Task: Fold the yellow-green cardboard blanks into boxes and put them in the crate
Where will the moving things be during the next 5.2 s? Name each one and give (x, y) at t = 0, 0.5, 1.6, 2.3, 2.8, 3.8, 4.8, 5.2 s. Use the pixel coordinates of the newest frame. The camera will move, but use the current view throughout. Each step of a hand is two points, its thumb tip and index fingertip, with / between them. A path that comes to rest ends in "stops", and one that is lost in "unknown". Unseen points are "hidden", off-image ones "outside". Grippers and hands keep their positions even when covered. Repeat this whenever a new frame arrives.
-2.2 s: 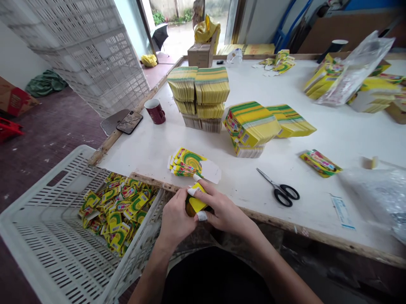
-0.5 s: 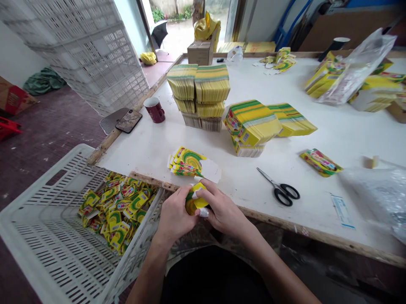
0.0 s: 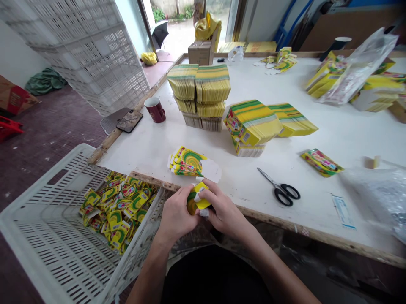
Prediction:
left hand: (195, 209)/(195, 188) (197, 211)/(197, 189) (201, 213)/(201, 195) (201, 212)/(200, 190) (189, 193)/(177, 180) (193, 195)/(186, 186) stops
right hand: (201, 208)/(198, 202) (202, 209)/(199, 203) (204, 211)/(201, 209) (203, 213)/(199, 198) (206, 205)/(208, 188) (207, 208)/(209, 198) (205, 213)/(206, 201) (208, 209)/(209, 185)

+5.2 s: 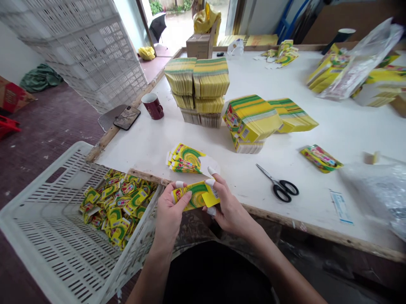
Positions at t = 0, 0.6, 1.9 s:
right hand: (207, 205)/(207, 182) (211, 200)/(214, 202) (207, 205)/(208, 192)

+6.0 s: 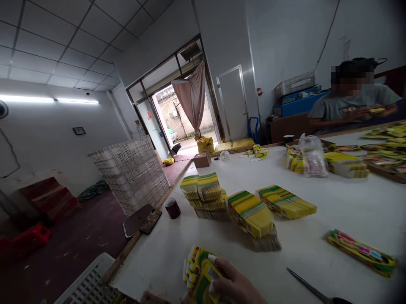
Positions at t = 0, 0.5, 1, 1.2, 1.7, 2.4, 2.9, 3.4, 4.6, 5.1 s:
yellow-green cardboard box: (207, 285) outside (206, 295) (210, 295) outside outside outside outside outside outside
right hand: (212, 291)/(204, 279) outside (223, 271)/(225, 274) (221, 278)/(225, 281) outside (227, 295)/(229, 300) (224, 301)/(225, 299) outside outside/(216, 300) outside

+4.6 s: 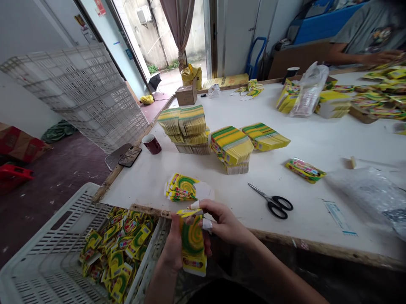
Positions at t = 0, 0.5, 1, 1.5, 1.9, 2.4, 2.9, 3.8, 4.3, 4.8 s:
yellow-green cardboard box: (193, 241) (193, 244) (196, 214) (194, 222) (194, 232) (195, 227) (192, 215) (193, 220) stops
left hand: (176, 212)/(204, 229) (178, 209)/(205, 217) (203, 225)/(187, 204) (201, 234)/(196, 211) (205, 256)/(207, 229) (205, 253)/(200, 214) (197, 227)/(181, 205) (201, 235)/(185, 207) (194, 233)/(189, 207) (195, 233)/(189, 206)
right hand: (198, 223)/(191, 206) (201, 221)/(188, 219) (206, 204)/(198, 197) (207, 220)/(190, 206) (205, 221)/(190, 221) (200, 231)/(194, 205) (212, 202)/(216, 203) (209, 217)/(202, 215) (218, 213)/(204, 214) (215, 214)/(201, 209)

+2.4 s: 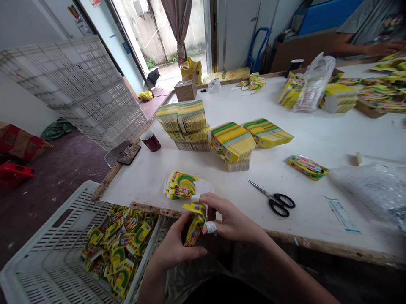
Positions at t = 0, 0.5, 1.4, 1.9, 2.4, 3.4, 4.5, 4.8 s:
yellow-green cardboard box: (194, 226) (191, 214) (193, 219) (195, 218) (195, 218) (193, 218) (189, 214) (193, 215)
left hand: (205, 252)/(200, 213) (197, 225)/(180, 203) (201, 234)/(185, 205) (194, 231)/(188, 206) (195, 232)/(188, 204) (193, 227)/(186, 203) (196, 221)/(183, 201) (199, 224)/(186, 203)
right hand: (199, 230)/(193, 204) (212, 201)/(216, 201) (209, 215)/(202, 213) (219, 211)/(204, 213) (215, 213)/(200, 208) (214, 210)/(205, 208) (206, 217)/(201, 215) (209, 215)/(205, 218)

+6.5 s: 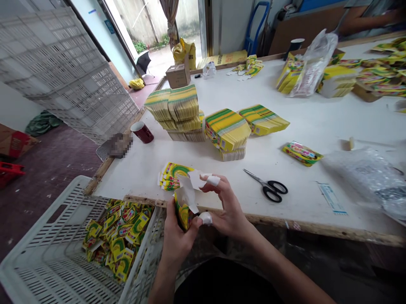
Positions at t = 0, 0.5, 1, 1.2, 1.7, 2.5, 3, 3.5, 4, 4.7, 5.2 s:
yellow-green cardboard box: (184, 207) (188, 209) (191, 210) (192, 210) (192, 213) (188, 211) stops
left hand: (195, 216)/(180, 196) (192, 217)/(177, 197) (198, 215)/(181, 196) (199, 216)/(180, 193) (199, 220)/(182, 197) (193, 218)/(184, 201) (192, 219)/(184, 198) (193, 218)/(182, 200) (193, 217)/(180, 200) (197, 219)/(182, 199) (198, 222)/(188, 200)
right hand: (197, 213)/(201, 184) (196, 205)/(193, 194) (198, 203)/(193, 192) (195, 209)/(187, 199) (195, 216)/(184, 204) (202, 210)/(189, 205) (197, 216)/(188, 194) (198, 213)/(190, 183) (197, 214)/(191, 182) (198, 204)/(189, 188) (198, 206)/(190, 198)

